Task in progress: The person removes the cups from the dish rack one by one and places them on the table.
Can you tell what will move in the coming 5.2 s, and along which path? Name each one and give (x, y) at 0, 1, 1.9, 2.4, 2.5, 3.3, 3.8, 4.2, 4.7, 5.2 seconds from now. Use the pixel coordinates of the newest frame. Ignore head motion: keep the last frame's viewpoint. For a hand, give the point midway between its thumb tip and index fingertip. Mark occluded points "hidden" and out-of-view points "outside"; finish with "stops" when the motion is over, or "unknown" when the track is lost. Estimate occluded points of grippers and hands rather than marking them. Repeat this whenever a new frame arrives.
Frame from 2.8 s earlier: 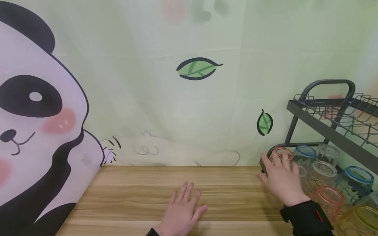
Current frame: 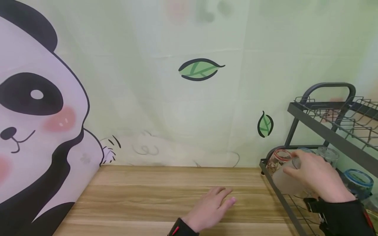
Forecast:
frosted white cup: (288, 178) (251, 191) (228, 190) (226, 187) (225, 188) (182, 173) (153, 174) (130, 175) (126, 178) (126, 179)
left hand: (229, 187) (216, 176) (210, 174) (207, 171) (206, 171) (176, 160) (155, 159) (137, 161) (133, 163) (135, 163)
right hand: (276, 158) (241, 171) (225, 175) (223, 177) (224, 177) (232, 175) (236, 175) stops

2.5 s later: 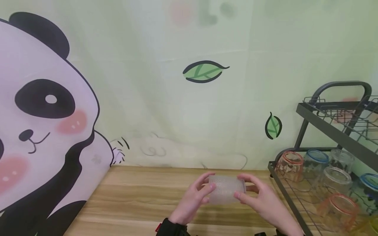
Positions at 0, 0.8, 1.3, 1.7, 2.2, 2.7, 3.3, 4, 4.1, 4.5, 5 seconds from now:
frosted white cup: (226, 189) (185, 174) (157, 175) (136, 175) (133, 178) stops
left hand: (211, 173) (181, 161) (161, 160) (144, 161) (141, 164) (142, 164) (143, 159) (153, 154) (156, 155) (175, 160) (191, 166)
right hand: (230, 179) (237, 177) (242, 177) stops

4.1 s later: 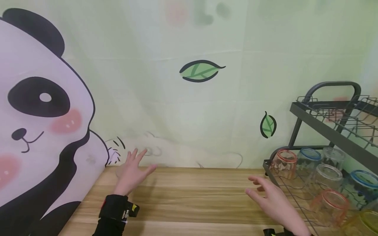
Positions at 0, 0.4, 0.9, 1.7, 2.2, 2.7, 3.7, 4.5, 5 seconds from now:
clear pink cup: (283, 164) (283, 164) (283, 164) (283, 164) (283, 166) (284, 162) (285, 160) (280, 170) (279, 180)
left hand: (153, 155) (171, 159) (188, 165) (201, 174) (203, 176) (205, 178) (206, 179) (206, 179) (203, 178)
right hand: (238, 177) (239, 177) (238, 178) (258, 151) (270, 153) (270, 152) (272, 147) (270, 154) (270, 164)

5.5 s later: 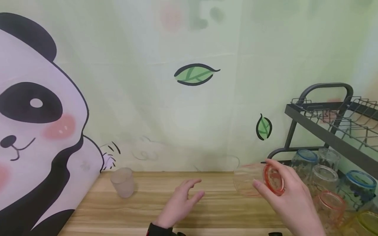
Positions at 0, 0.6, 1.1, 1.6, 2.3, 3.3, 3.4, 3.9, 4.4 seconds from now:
clear pink cup: (259, 180) (216, 186) (214, 185) (205, 185) (190, 194) (153, 183) (151, 182) (145, 181) (147, 182)
left hand: (200, 179) (198, 169) (196, 164) (191, 167) (191, 178) (162, 171) (160, 170) (155, 167) (157, 171)
right hand: (251, 164) (212, 177) (208, 178) (206, 179) (213, 177) (213, 188) (213, 188) (218, 186) (220, 185)

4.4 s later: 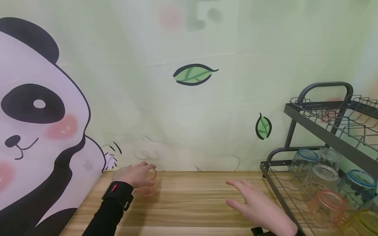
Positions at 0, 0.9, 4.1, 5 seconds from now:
clear pink cup: (327, 208) (327, 208) hidden (306, 198)
left hand: (157, 171) (162, 162) (218, 186) (221, 187)

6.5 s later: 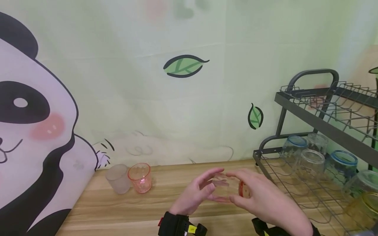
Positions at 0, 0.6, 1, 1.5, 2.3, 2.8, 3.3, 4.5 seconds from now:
clear pink cup: (230, 188) (227, 187) (228, 187) (223, 188) (171, 176) (166, 175) (160, 177) (160, 179)
left hand: (216, 172) (215, 171) (218, 170) (213, 170) (176, 167) (174, 167) (169, 171) (174, 158)
right hand: (220, 179) (217, 178) (221, 177) (231, 178) (239, 181) (241, 181) stops

